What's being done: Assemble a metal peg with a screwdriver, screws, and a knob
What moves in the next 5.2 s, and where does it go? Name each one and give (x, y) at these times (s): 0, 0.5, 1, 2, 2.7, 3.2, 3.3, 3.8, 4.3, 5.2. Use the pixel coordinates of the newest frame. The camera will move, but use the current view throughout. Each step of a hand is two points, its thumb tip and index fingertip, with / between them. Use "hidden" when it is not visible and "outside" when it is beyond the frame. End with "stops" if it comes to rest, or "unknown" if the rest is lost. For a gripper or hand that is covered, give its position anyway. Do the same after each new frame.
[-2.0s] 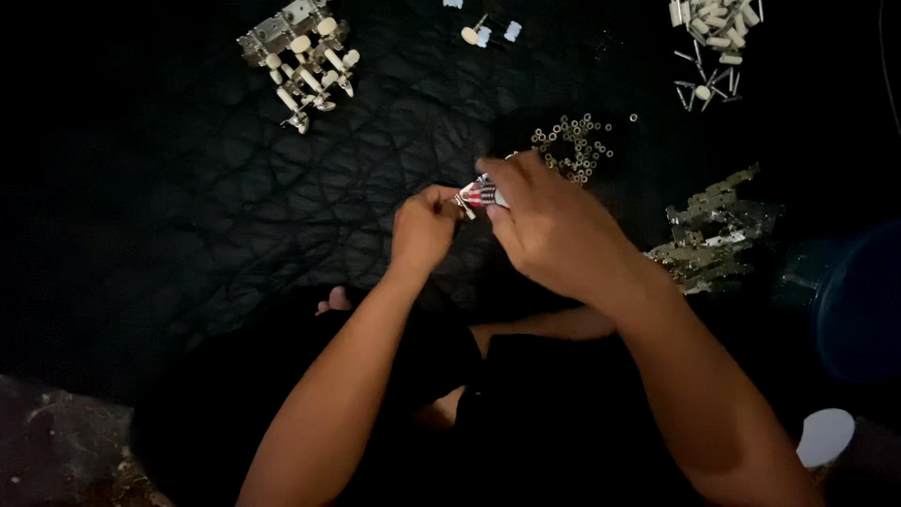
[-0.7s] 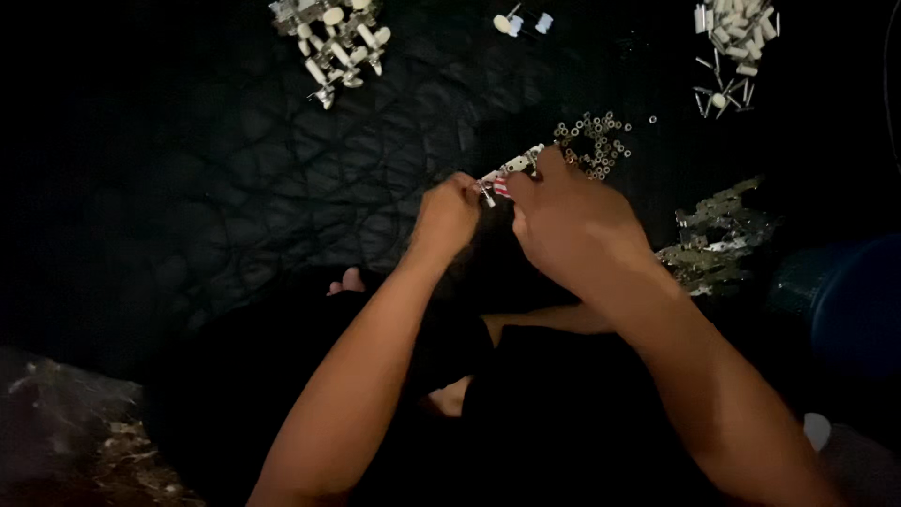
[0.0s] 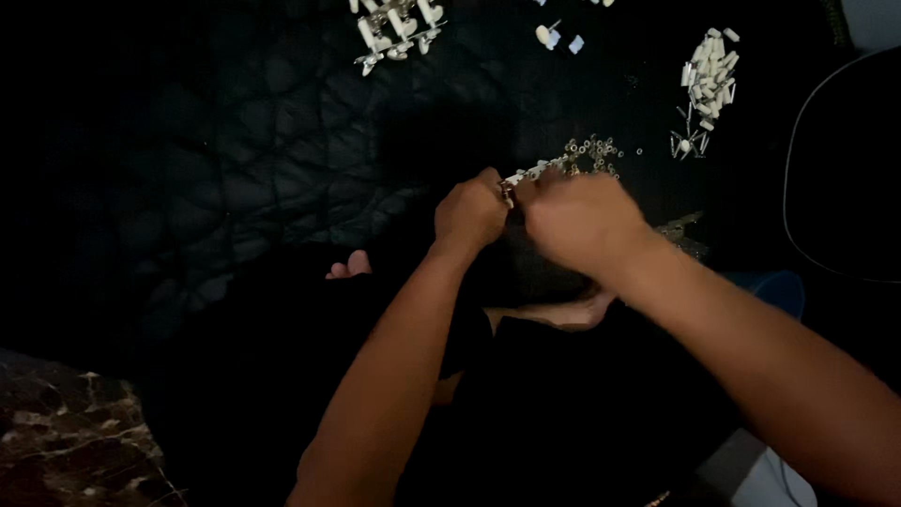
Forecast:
red and white flag-pattern screwdriver: (527, 195) (527, 197) (527, 193) (544, 239) (544, 239) (544, 239) (544, 239) (542, 235) (531, 232) (540, 240)
assembled three-peg tuner strip: (532, 173) (528, 174) (516, 180) (604, 162) (616, 198) (614, 191) (607, 193) (464, 82) (401, 35) (406, 49)
left hand: (495, 188)/(497, 196) (494, 189)/(498, 196) (492, 190)/(498, 196) (552, 186)/(562, 197) (589, 228)/(589, 236) (588, 223)/(587, 234) (588, 221)/(587, 233) (465, 132)/(471, 139) (402, 84)/(399, 75) (533, 246)/(528, 217)
right hand: (534, 207)/(548, 220) (525, 201)/(554, 218) (531, 197)/(542, 195) (637, 207)/(655, 178) (641, 210)/(644, 195) (615, 218)/(599, 216) (613, 217)/(600, 213) (575, 254)/(575, 219) (564, 257)/(565, 228) (602, 243)/(600, 220)

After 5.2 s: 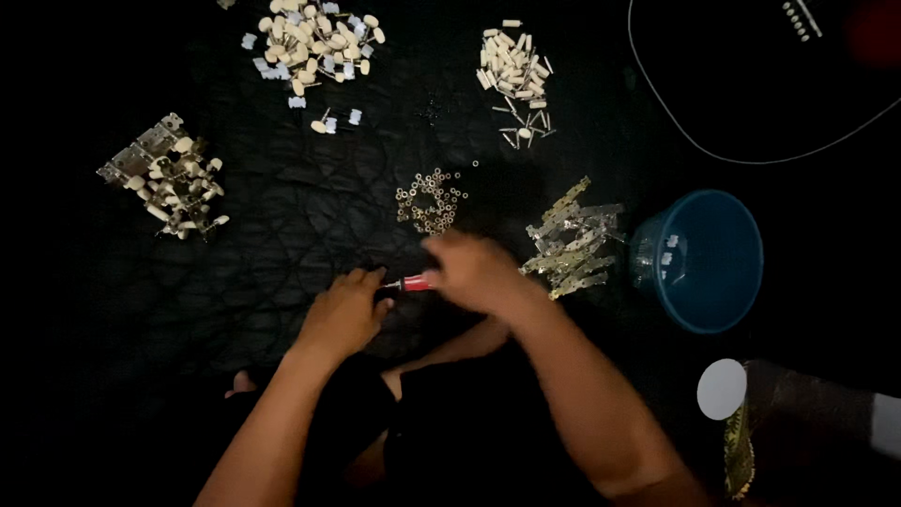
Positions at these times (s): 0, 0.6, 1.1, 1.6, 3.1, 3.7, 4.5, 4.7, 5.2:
metal tuner base plate: hidden hidden (558, 221) (542, 212) (402, 233) (296, 205) (297, 204) (302, 206) (324, 218)
cream knob with metal shaft: (320, 125) (320, 125) (320, 125) (320, 125) (320, 125) (320, 125) (312, 127) (311, 111) (423, 240)
left hand: (389, 299)/(384, 272) (385, 303)/(380, 276) (386, 301)/(380, 275) (384, 303)/(379, 278) (390, 260)/(402, 254) (300, 233)/(303, 212) (295, 219)/(305, 206) (300, 220)/(310, 209) (330, 229)/(336, 222)
right hand: (425, 274)/(428, 249) (572, 208)/(576, 196) (555, 237)/(552, 216) (550, 223)/(546, 207) (417, 262)/(412, 219) (377, 246)/(382, 231) (311, 128)/(314, 125) (309, 119)/(310, 118) (421, 251)/(428, 220)

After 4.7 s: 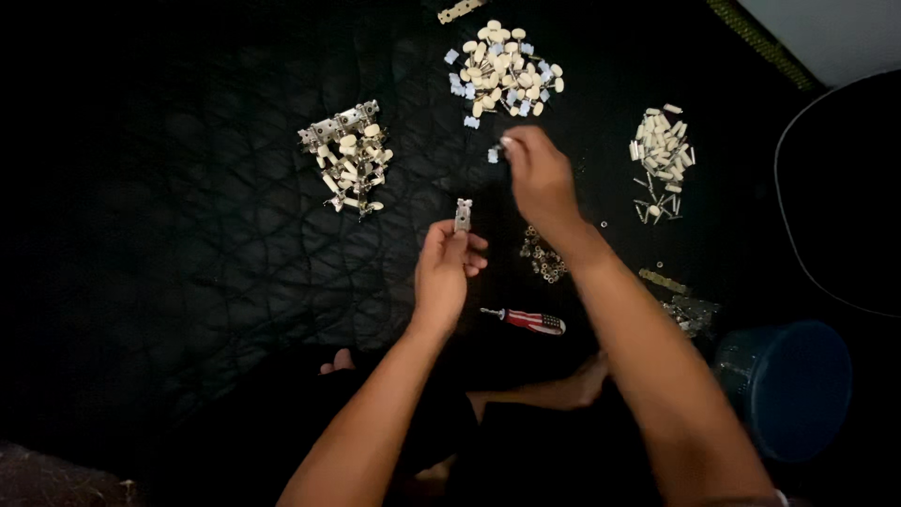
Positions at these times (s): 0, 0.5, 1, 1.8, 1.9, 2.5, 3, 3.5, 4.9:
metal tuner base plate: (462, 221) (494, 243) (543, 271) (563, 291) (567, 292) (571, 301) (574, 312) (573, 305) (574, 298)
cream knob with metal shaft: (505, 142) (580, 294) (591, 271) (572, 295) (573, 295) (568, 299) (562, 308) (565, 305) (573, 301)
left hand: (457, 233)/(467, 226) (495, 254)/(502, 249) (515, 276)/(502, 267) (556, 294)/(570, 285) (561, 298)/(576, 289) (565, 302)/(583, 285) (569, 311)/(590, 290) (568, 309)/(589, 285) (565, 301)/(584, 278)
right hand: (508, 150)/(505, 149) (582, 305)/(593, 277) (586, 274)/(587, 264) (563, 303)/(566, 284) (564, 304)/(566, 285) (564, 309)/(562, 291) (564, 315)/(557, 303) (566, 312)/(560, 299) (567, 310)/(572, 294)

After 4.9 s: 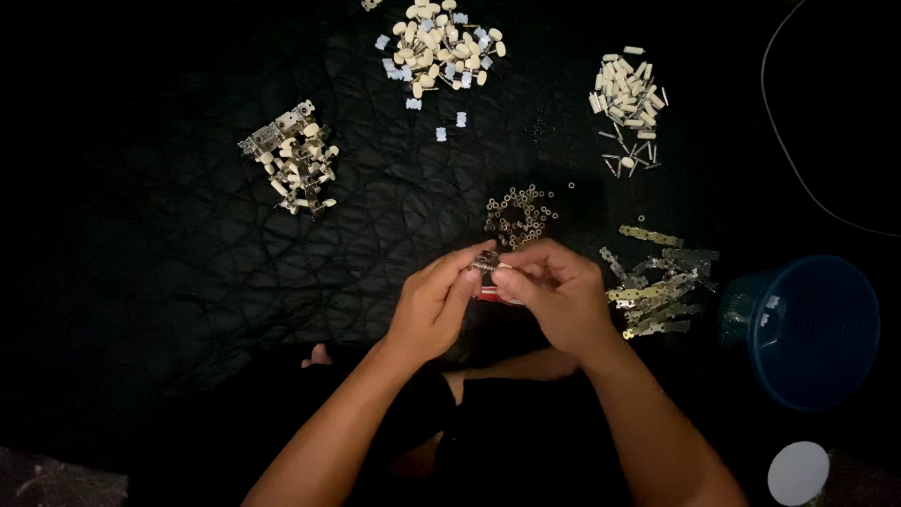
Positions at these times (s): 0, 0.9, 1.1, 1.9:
metal tuner base plate: (484, 262) (484, 281) (469, 289) (475, 326)
cream knob with metal shaft: (503, 266) (499, 278) (489, 289) (494, 324)
left hand: (473, 266)/(494, 241) (484, 283)/(506, 262) (485, 290)/(505, 258) (494, 330)/(507, 293)
right hand: (496, 276)/(503, 260) (493, 291)/(499, 290) (484, 296)/(489, 290) (491, 327)/(477, 319)

